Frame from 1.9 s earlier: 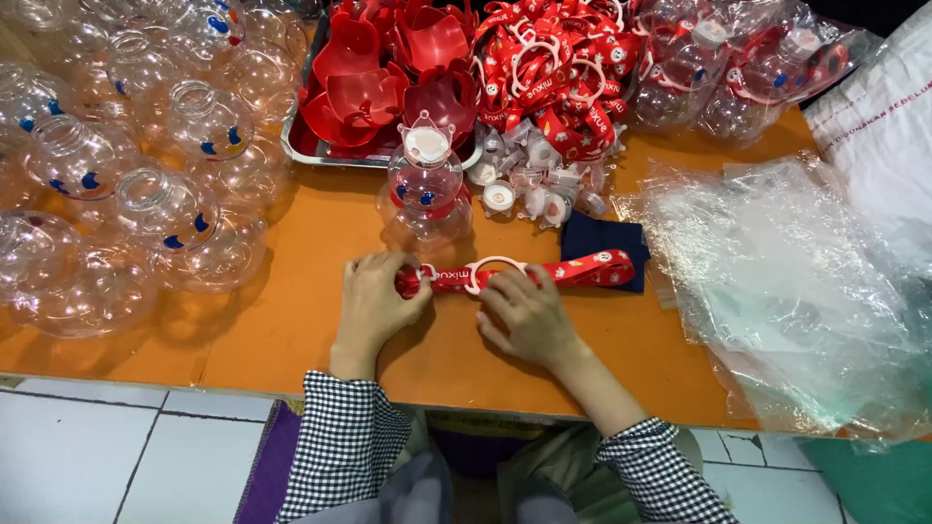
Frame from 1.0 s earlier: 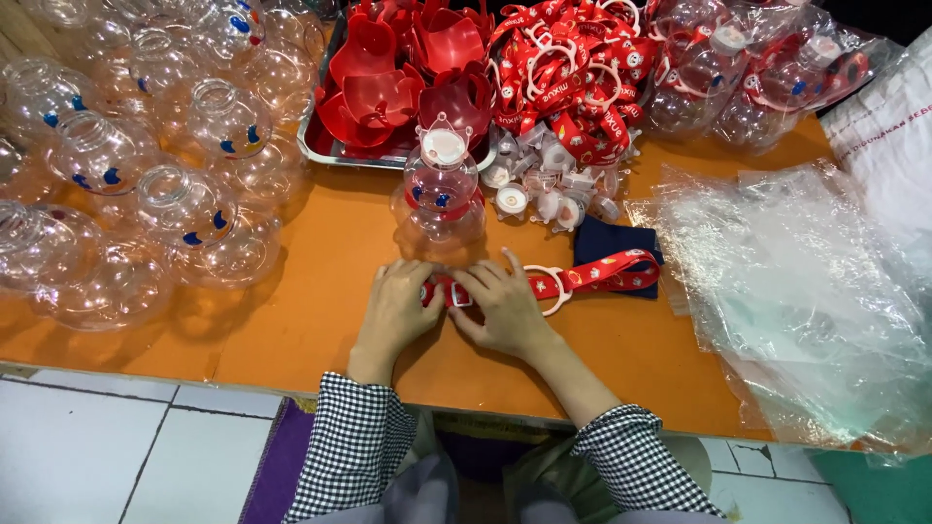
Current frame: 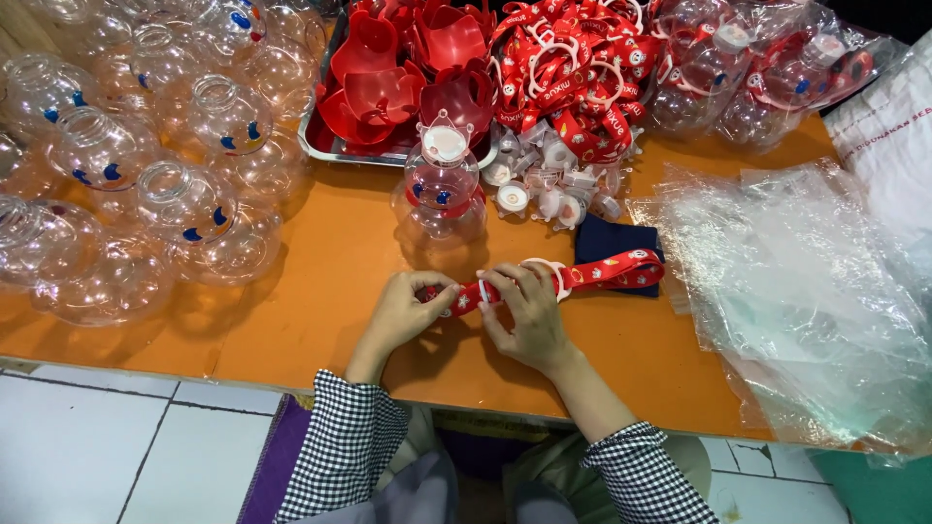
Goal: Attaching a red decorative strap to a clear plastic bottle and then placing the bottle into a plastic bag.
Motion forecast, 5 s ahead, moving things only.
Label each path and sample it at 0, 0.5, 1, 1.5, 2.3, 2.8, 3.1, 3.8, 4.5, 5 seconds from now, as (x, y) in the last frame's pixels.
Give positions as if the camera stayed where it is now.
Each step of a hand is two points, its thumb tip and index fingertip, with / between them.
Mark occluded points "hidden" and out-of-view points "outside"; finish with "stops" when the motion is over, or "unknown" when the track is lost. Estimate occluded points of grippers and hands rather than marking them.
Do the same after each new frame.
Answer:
red patterned strap with white ring: (536, 284) (536, 284) (537, 282) (535, 281) (525, 279) (522, 283) (522, 285) (524, 285) (516, 297) (508, 287)
left hand: (458, 294)/(464, 298) (454, 295)/(443, 305) (469, 300)/(463, 285) (461, 287)/(457, 279) (427, 280)/(420, 288) (448, 297)/(448, 258) (466, 310)/(482, 267) (461, 279)/(449, 290) (467, 320)/(476, 292) (454, 307)/(446, 282)
right hand: (481, 304)/(478, 272) (477, 311)/(476, 280) (478, 304)/(479, 268) (484, 296)/(487, 261) (485, 295)/(490, 260) (483, 300)/(488, 263) (478, 309)/(487, 267) (473, 304)/(481, 268) (470, 328)/(480, 278) (499, 306)/(503, 253)

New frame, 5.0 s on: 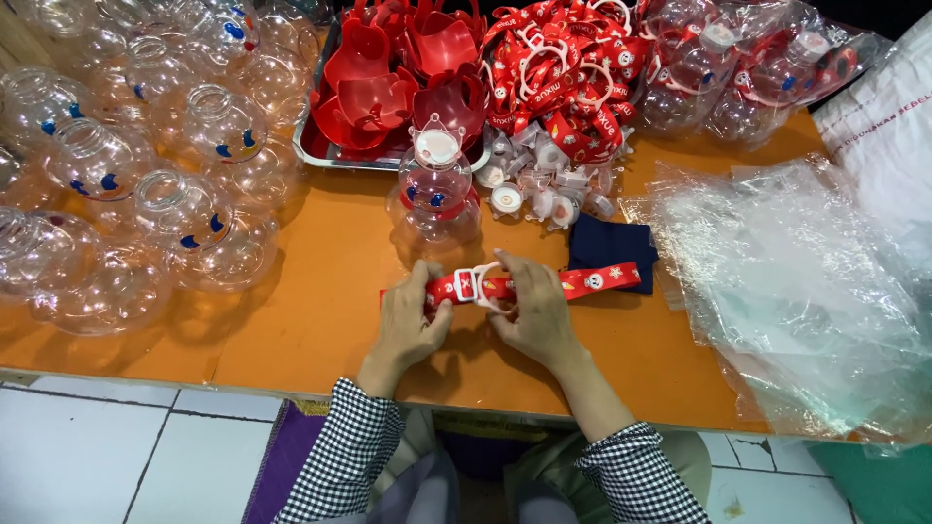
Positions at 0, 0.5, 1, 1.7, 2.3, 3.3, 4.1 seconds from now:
red patterned strap with white ring: (502, 287) (507, 275) (507, 240) (499, 274) (514, 271) (465, 232) (480, 224)
clear plastic bottle with white cap: (437, 198) (437, 198) (437, 198) (437, 198) (433, 198) (525, 279) (520, 276)
left hand: (450, 308)/(442, 283) (418, 281)/(416, 263) (365, 255)/(359, 244) (418, 288)/(404, 272) (420, 292)/(407, 266) (424, 243)/(391, 204) (484, 173)/(486, 162)
right hand: (495, 306)/(496, 253) (531, 278)/(538, 255) (652, 232)/(651, 221) (584, 276)/(592, 239) (410, 246)/(461, 169) (511, 285)/(553, 249) (503, 324)/(545, 246)

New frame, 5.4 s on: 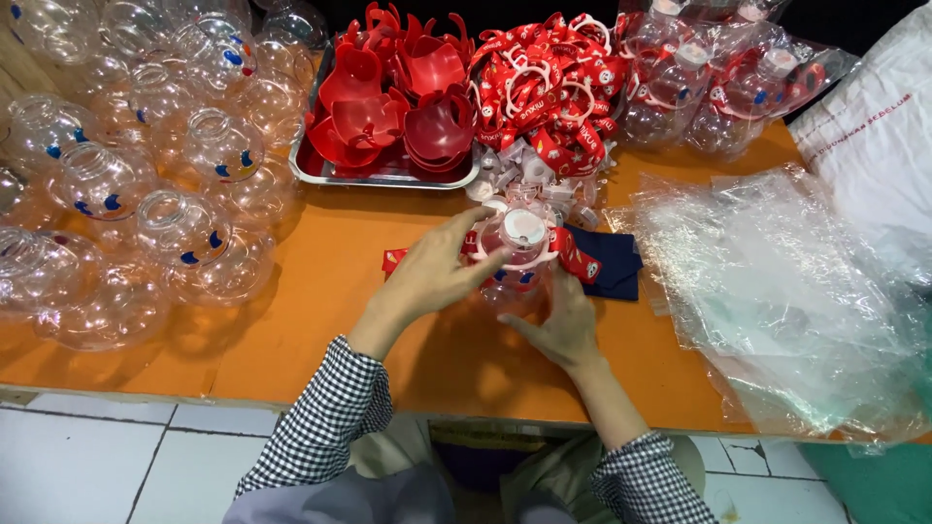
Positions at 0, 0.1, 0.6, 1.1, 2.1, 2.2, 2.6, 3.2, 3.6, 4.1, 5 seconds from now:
left hand: (508, 260)/(496, 215) (505, 266)/(493, 213) (514, 272)/(509, 209) (541, 260)/(524, 210) (542, 281)/(522, 213) (539, 281)/(519, 211) (540, 280)/(517, 208) (490, 223)/(478, 229) (490, 212)/(483, 215) (491, 208)/(480, 230) (470, 222)/(469, 246)
right hand: (501, 320)/(547, 256) (518, 306)/(555, 277) (534, 243)/(541, 221) (548, 234)/(538, 243) (551, 252)/(541, 227) (548, 246)/(538, 227) (542, 246)/(534, 221) (543, 230)/(538, 221) (540, 230)/(527, 219) (550, 217)/(530, 223) (509, 219)/(506, 223)

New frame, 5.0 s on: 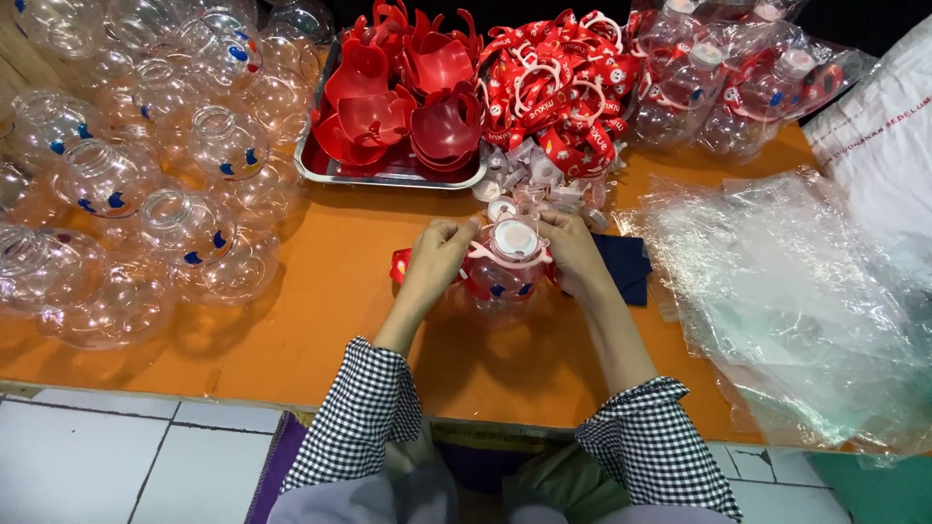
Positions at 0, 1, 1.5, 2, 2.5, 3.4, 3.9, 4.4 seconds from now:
red patterned strap with white ring: (504, 263) (504, 263) (500, 264) (499, 271) (504, 278) (504, 291) (502, 286) (499, 294)
left hand: (476, 224)/(474, 248) (469, 244)/(495, 226) (495, 299)/(479, 240) (500, 301)/(474, 276) (506, 296)/(478, 276) (512, 298)/(477, 284) stops
right hand: (516, 222)/(513, 226) (527, 249)/(514, 256) (511, 240)/(507, 241) (534, 288)/(540, 256) (528, 290)/(546, 290) (537, 298)/(538, 289) (531, 294)/(538, 286) (503, 298)/(525, 218)

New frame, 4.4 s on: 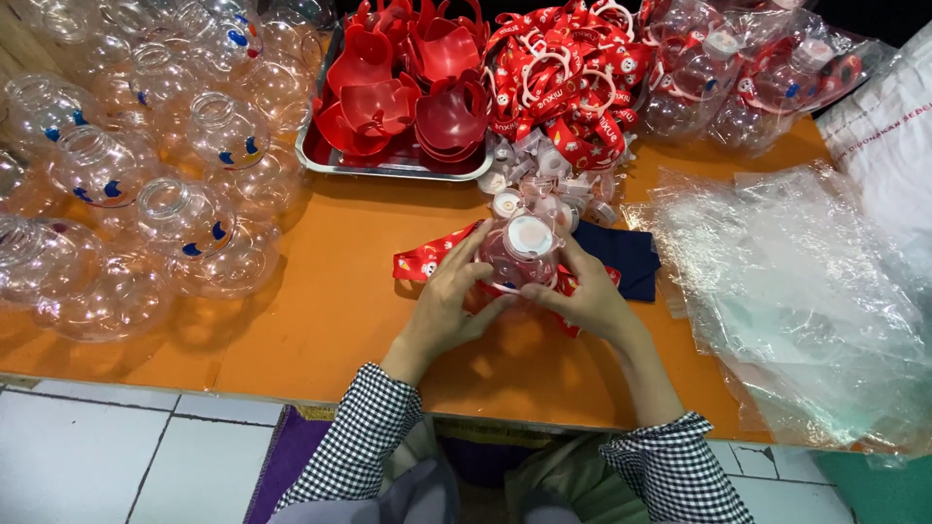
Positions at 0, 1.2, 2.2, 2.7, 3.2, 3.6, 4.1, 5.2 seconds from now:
red patterned strap with white ring: (510, 290) (511, 287) (488, 269) (485, 268) (487, 268) (505, 283) (517, 287) (519, 288)
left hand: (517, 297)/(492, 279) (522, 300)/(495, 221) (465, 235)/(464, 260) (478, 244)/(463, 270) (468, 254)/(451, 271) (538, 288)/(508, 201) (555, 301)/(508, 210) (555, 297)/(513, 205)
right hand: (514, 294)/(537, 212) (510, 301)/(538, 208) (489, 271)/(524, 206) (491, 272)/(525, 216) (492, 272)/(528, 212) (552, 253)/(542, 203) (568, 262)/(563, 275) (565, 259)/(576, 288)

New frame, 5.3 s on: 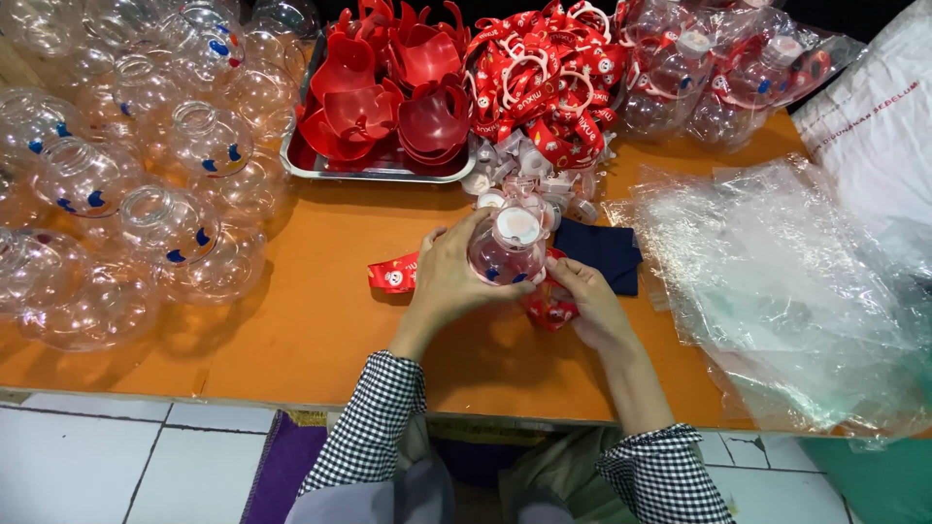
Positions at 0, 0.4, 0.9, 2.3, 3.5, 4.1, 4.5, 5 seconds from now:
red patterned strap with white ring: (499, 284) (502, 286) (500, 284) (485, 279) (484, 278) (479, 278) (491, 289) (493, 294)
left hand: (533, 293)/(494, 211) (531, 296)/(494, 212) (529, 296)/(493, 213) (479, 278)/(481, 273) (468, 260)/(457, 264) (465, 264)/(451, 279) (526, 304)/(482, 204) (525, 307)/(479, 215)
right hand: (538, 251)/(554, 281) (555, 264)/(570, 291) (554, 223)/(547, 225) (484, 279)/(528, 201) (490, 284)/(529, 207) (487, 290)/(528, 211) (560, 243)/(512, 218) (528, 288)/(537, 259)

